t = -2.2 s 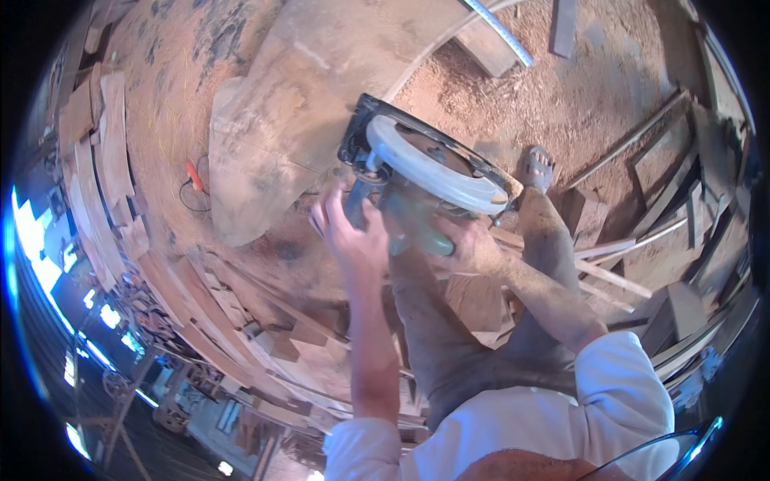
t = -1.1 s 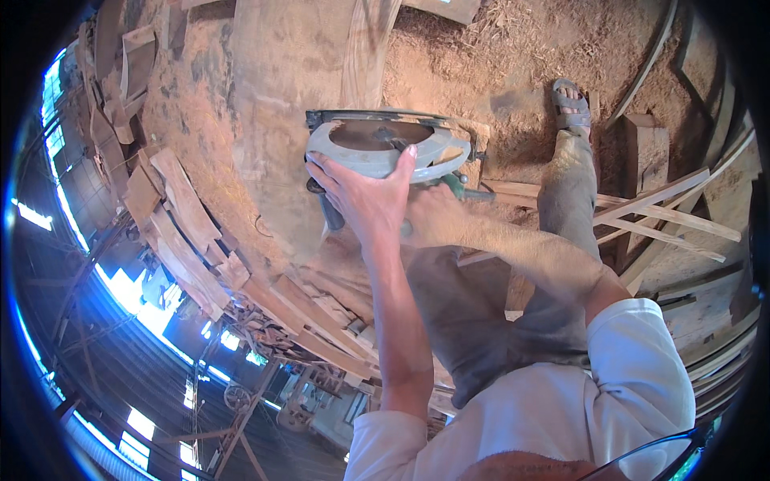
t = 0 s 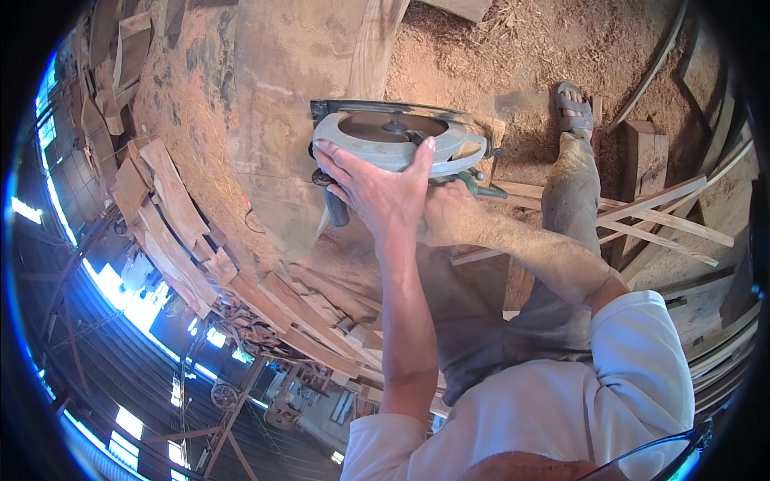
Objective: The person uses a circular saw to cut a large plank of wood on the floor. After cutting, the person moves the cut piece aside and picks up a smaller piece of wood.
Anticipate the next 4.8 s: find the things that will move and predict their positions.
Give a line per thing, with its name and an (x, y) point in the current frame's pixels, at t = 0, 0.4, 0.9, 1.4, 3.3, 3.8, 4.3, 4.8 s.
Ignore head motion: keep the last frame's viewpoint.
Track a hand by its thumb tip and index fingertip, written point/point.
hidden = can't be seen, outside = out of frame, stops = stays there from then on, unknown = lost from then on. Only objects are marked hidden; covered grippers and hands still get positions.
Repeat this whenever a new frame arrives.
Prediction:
green circular saw with silver guard: (397, 152) (398, 150) (396, 150) (397, 150) (391, 147) (389, 145) (386, 144) (367, 148)
right hand: (420, 230)/(424, 213) (422, 230)/(426, 212) (416, 230)/(427, 214) (416, 231)/(422, 206) (413, 227)/(413, 198) (413, 226)/(409, 198) (409, 224)/(403, 193) (403, 221)/(395, 194)

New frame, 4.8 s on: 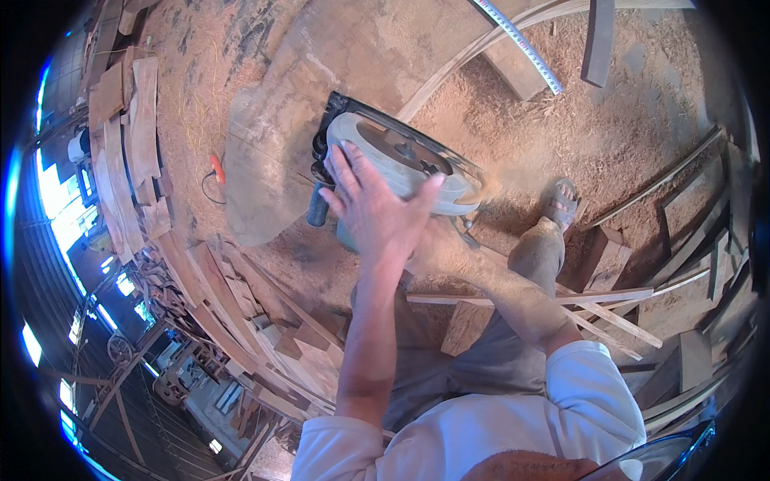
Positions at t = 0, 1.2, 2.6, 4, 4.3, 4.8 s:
green circular saw with silver guard: (397, 172) (388, 175) (371, 165) (355, 167) (350, 168) (344, 168)
left hand: (425, 179)/(334, 145) (336, 181)/(320, 168) (329, 176)/(314, 167) (304, 171)/(293, 163) (299, 172)/(288, 163) (294, 170)/(283, 160)
right hand: (396, 252)/(396, 224) (388, 247)/(387, 225) (376, 238)/(375, 219) (358, 238)/(343, 207) (356, 238)/(334, 197) (346, 235)/(330, 195)

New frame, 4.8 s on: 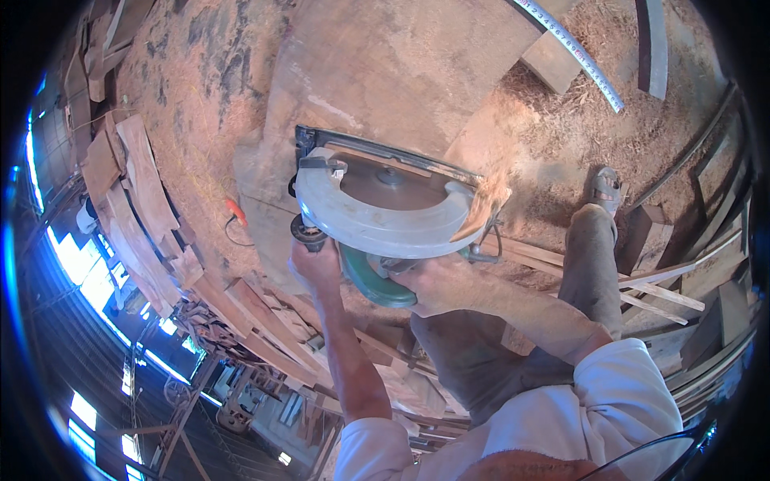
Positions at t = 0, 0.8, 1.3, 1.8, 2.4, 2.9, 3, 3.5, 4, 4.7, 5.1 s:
green circular saw with silver guard: (385, 221) (372, 206) (364, 195) (356, 193) (350, 198) (342, 198) (341, 197) (332, 191) (329, 185) (323, 183) (319, 180)
left hand: (327, 231)/(312, 222) (329, 221)/(314, 215) (332, 211)/(311, 206) (325, 209)/(306, 206) (301, 209)/(286, 203) (289, 205)/(280, 206) (289, 205)/(280, 205) (289, 201)/(277, 200) (285, 194)/(271, 193) (280, 189)/(270, 192) (279, 190)/(267, 192)
right hand: (407, 299)/(382, 264) (399, 289)/(390, 265) (399, 278)/(389, 261) (394, 277)/(380, 257) (373, 274)/(364, 252) (360, 272)/(340, 244) (356, 271)/(339, 243) (355, 263)/(342, 239) (346, 258)/(338, 236) (341, 255)/(336, 236) (337, 249)/(332, 234)

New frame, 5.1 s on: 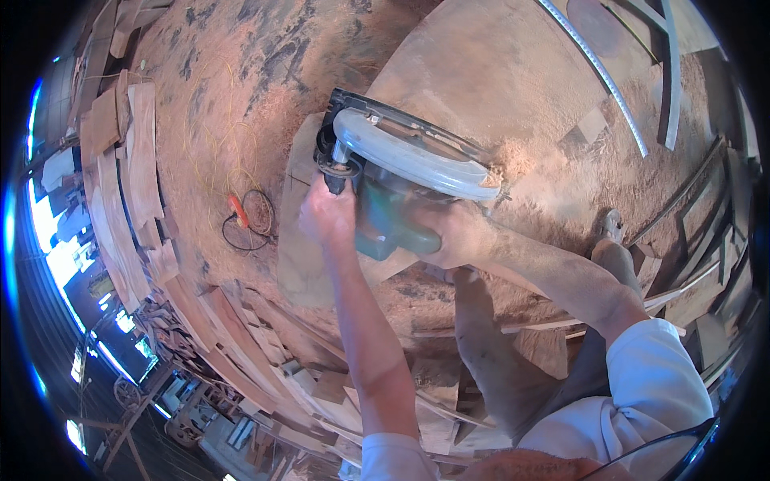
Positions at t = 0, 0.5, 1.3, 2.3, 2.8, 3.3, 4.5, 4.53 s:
green circular saw with silver guard: (405, 173) (400, 174) (386, 172) (373, 161) (370, 157) (359, 154) (346, 156) (351, 154)
left hand: (347, 177)/(330, 177) (339, 175)/(318, 169) (324, 168)/(309, 165) (315, 162)/(297, 159) (307, 155)/(291, 155) (300, 152)/(284, 153) stops
right hand: (417, 244)/(417, 227) (409, 243)/(408, 224) (396, 246)/(390, 216) (382, 232)/(384, 210) (369, 225)/(373, 205) (360, 223)/(365, 201) (348, 218)/(352, 189) (348, 220)/(353, 191)

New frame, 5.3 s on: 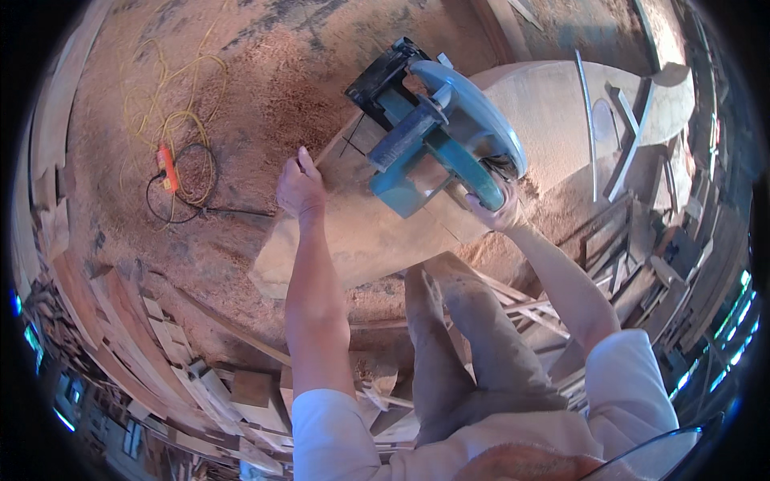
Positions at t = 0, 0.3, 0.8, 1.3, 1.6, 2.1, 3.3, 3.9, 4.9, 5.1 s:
green circular saw with silver guard: (436, 130) (428, 148) (402, 157) (406, 142) (435, 205) (372, 319) (402, 331) (230, 279) (125, 189) (124, 197)
left hand: (304, 149)/(302, 166) (300, 162)/(296, 172) (278, 152)/(266, 159) (392, 144)/(379, 133) (422, 235)/(413, 217) (321, 360)/(313, 345) (263, 400)/(269, 403) (173, 363)/(176, 356) (131, 325)/(123, 307) (128, 327)/(121, 310)
right hand: (467, 202)/(475, 180) (462, 203)/(466, 187) (449, 218)/(446, 188) (452, 200)/(453, 179) (487, 299)/(484, 269) (408, 413)/(401, 396) (390, 394)/(394, 390) (180, 315)/(182, 307) (104, 217)/(105, 199) (111, 229)/(108, 215)

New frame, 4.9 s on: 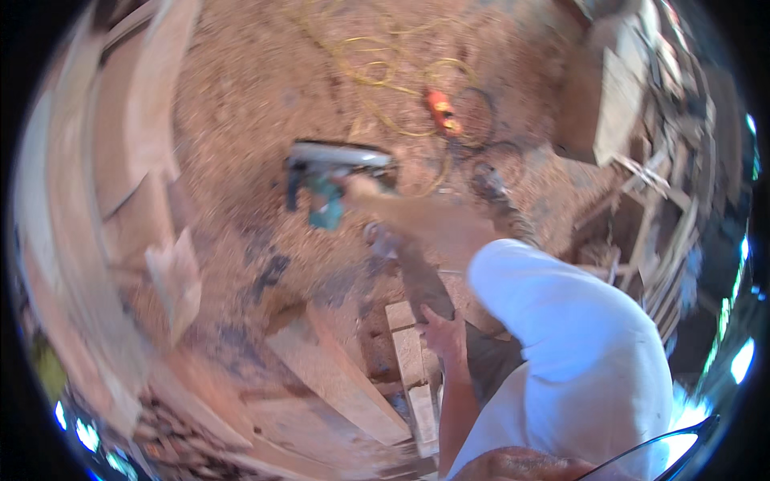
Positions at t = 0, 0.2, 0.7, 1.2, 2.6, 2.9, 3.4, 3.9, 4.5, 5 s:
green circular saw with silver guard: (334, 176) (316, 197) (313, 192) (313, 192) hidden hidden hidden hidden hidden hidden
wooden T-square: (657, 65) (657, 65) (657, 65) (657, 65) (657, 65) (657, 65) (657, 65) (657, 65) (651, 51) (657, 75)
left hand: (458, 313)/(421, 308) (445, 326)/(409, 322) (443, 298)/(407, 287) (506, 262)/(491, 245) (627, 163)/(619, 163) (641, 129)/(631, 124) (656, 138)/(645, 132) (642, 91)/(632, 89) (624, 62)/(626, 57) (622, 47)/(621, 43)
right hand: (340, 201)/(329, 180) (332, 230)/(317, 214) (475, 245)/(467, 233) (592, 278)/(590, 274) (629, 250)/(625, 249) (631, 229)/(626, 229) (647, 213)/(642, 212) (659, 160)/(654, 159) (642, 76)/(644, 74) (654, 96)/(650, 97)

